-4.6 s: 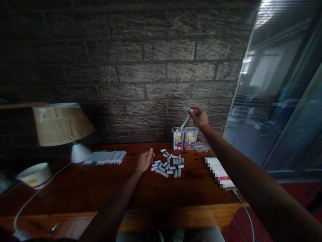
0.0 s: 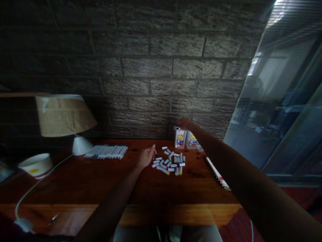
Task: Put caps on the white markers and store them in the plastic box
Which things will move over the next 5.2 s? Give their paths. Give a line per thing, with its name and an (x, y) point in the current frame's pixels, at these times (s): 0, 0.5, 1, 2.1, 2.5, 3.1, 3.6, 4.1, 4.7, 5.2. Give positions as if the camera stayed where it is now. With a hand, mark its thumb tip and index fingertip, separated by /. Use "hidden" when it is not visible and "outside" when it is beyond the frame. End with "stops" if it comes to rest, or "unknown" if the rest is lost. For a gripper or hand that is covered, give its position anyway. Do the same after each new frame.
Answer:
white uncapped marker: hidden hidden hidden hidden hidden hidden hidden (128, 151) (141, 148) (154, 153)
left hand: (155, 146)/(156, 155) (155, 145)/(156, 155) (155, 146)/(156, 155) (155, 146)/(157, 156) (155, 146)/(156, 156) (155, 147)/(154, 154) (146, 148)/(143, 146) (141, 151)/(135, 147) (141, 152)/(143, 147) (154, 155)/(159, 149)
right hand: (180, 126)/(179, 128) (179, 126)/(178, 128) (181, 125)/(179, 126) (180, 127)/(179, 127) (181, 124)/(179, 124) (183, 144)/(181, 144) (180, 144)/(178, 147) (183, 142)/(180, 147) (182, 143)/(180, 146) (178, 146)/(176, 148)

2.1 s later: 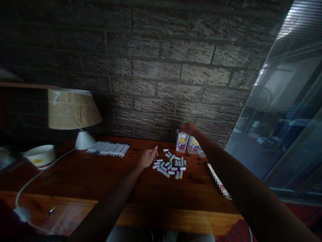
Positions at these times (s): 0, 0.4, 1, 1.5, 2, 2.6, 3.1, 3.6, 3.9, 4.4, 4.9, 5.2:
white uncapped marker: hidden hidden hidden hidden (130, 150) (142, 149) (155, 155) (159, 149) (160, 153) (161, 155) (161, 154) (156, 149)
left hand: (157, 147)/(158, 158) (157, 147)/(157, 157) (157, 149)/(155, 155) (148, 148)/(144, 147) (143, 151)/(136, 147) (142, 152)/(144, 147) (155, 157)/(160, 151) (159, 147)/(155, 143) (161, 151)/(159, 150) (162, 152)/(162, 154) (162, 154)/(162, 153) (156, 145)/(156, 147)
right hand: (183, 130)/(181, 130) (184, 129)/(182, 128) (185, 148)/(183, 149) (182, 148)/(179, 151) (185, 147)/(182, 151) (184, 147)/(181, 150) (179, 150)/(178, 152) (175, 151)/(174, 152) (166, 158)/(164, 156) (167, 162)/(165, 157) (169, 156)/(167, 158) (187, 144)/(184, 150)

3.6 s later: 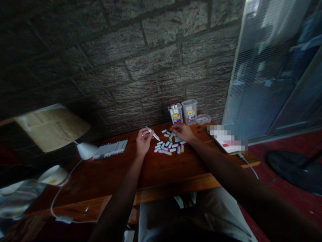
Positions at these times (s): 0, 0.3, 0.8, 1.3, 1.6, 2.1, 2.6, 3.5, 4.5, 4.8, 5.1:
left hand: (152, 132)/(148, 129) (155, 134)/(154, 134) (156, 135)/(157, 137) (157, 137)/(157, 137) (148, 131)/(150, 133) (150, 131)/(152, 133) (151, 133)/(151, 135) (151, 134)/(151, 133) (150, 133)/(150, 133) (152, 136)/(152, 133) (152, 136)/(152, 131)
right hand: (171, 130)/(170, 130) (160, 140)/(159, 139) (162, 143)/(160, 139) (162, 137)/(163, 139) (181, 118)/(180, 125) (178, 128)/(178, 127) (177, 132)/(176, 131) (173, 130)/(174, 130) (174, 130)/(175, 131) (175, 132)/(174, 131) (176, 133)/(175, 132)

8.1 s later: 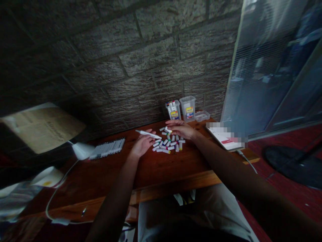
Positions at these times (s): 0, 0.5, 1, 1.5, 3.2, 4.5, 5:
white marker cap: (168, 130) (170, 130) (171, 130) (176, 122) hidden hidden hidden
left hand: (151, 135)/(151, 130) (149, 133)/(148, 131) (150, 134)/(150, 132) (151, 134)/(152, 129) (147, 129)/(148, 129) (148, 130)/(149, 129) (148, 131)/(149, 130)
right hand: (169, 129)/(166, 123) (168, 127)/(165, 125) (169, 124)/(167, 126) (173, 124)/(174, 120) unknown

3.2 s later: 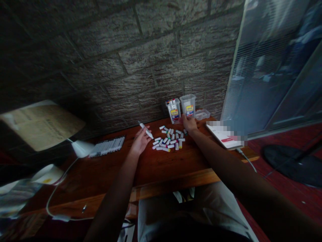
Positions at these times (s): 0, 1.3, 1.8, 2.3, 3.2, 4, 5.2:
white uncapped marker: (146, 130) (147, 131) (147, 131) (148, 131) (149, 131) (165, 124) (170, 121)
left hand: (146, 127)/(148, 127) (148, 129)/(149, 127) (148, 130)/(149, 129) (149, 129)/(149, 129) (154, 132)/(150, 132) (150, 130)/(151, 135) (157, 137)/(158, 136)

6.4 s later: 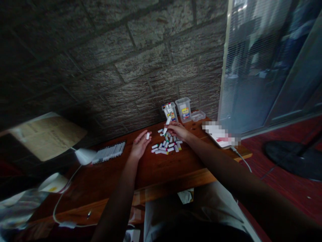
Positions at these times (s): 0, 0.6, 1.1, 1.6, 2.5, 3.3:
white uncapped marker: (167, 125) (168, 127) (163, 131) (170, 125) (164, 132) (168, 125)
left hand: (148, 136)/(147, 131) (147, 135)/(146, 135) (151, 137)/(149, 137) stops
right hand: (165, 127)/(166, 127) (162, 126)/(165, 131) (158, 133)/(157, 134) (163, 126)/(162, 128) (159, 133)/(159, 136) (163, 128)/(161, 128)

